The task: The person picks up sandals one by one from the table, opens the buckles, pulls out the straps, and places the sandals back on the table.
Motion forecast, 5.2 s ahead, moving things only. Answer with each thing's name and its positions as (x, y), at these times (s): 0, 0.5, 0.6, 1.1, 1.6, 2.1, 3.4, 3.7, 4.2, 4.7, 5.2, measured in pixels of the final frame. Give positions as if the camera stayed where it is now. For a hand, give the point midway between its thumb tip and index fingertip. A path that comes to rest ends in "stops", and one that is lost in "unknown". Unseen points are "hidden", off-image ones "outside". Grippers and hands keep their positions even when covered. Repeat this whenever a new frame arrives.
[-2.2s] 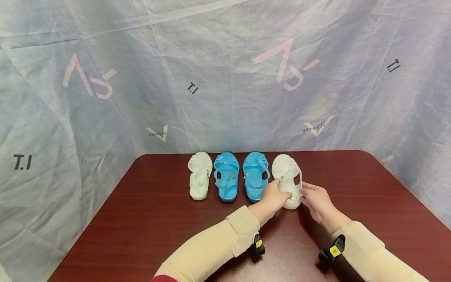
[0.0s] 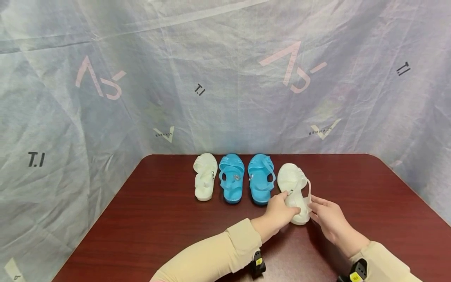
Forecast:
left hand: (296, 200) (297, 203) (297, 203) (296, 204) (294, 203) (285, 206) (285, 201) stops
right hand: (311, 199) (311, 202) (311, 202) (312, 204) (307, 178) (285, 179) (291, 199) stops

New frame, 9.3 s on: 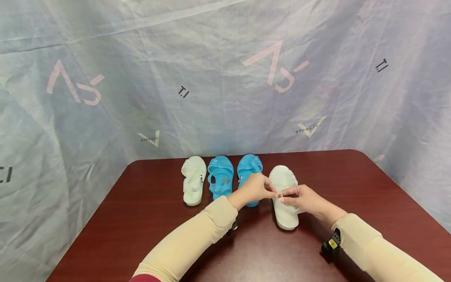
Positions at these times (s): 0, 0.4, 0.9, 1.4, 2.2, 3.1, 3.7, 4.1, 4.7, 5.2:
right hand: (278, 199) (278, 201) (282, 198) (281, 197) (284, 198) (284, 202) (281, 201) (281, 202) (286, 203) (290, 201)

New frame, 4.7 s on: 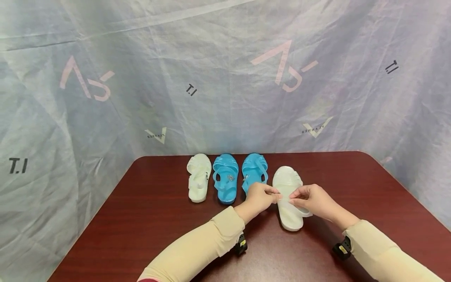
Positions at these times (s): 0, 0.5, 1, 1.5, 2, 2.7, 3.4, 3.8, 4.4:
white sandal: (289, 198) (289, 198) (290, 199) (290, 199) (289, 199) (289, 196) (288, 189) (288, 187) (288, 183)
left hand: (282, 197) (281, 196) (281, 197) (276, 203) (281, 211) (288, 208) (287, 200) (288, 200) (290, 195)
right hand: (291, 202) (295, 201) (304, 199) (317, 193) (305, 207) (301, 208) (301, 199) (301, 198) (301, 191)

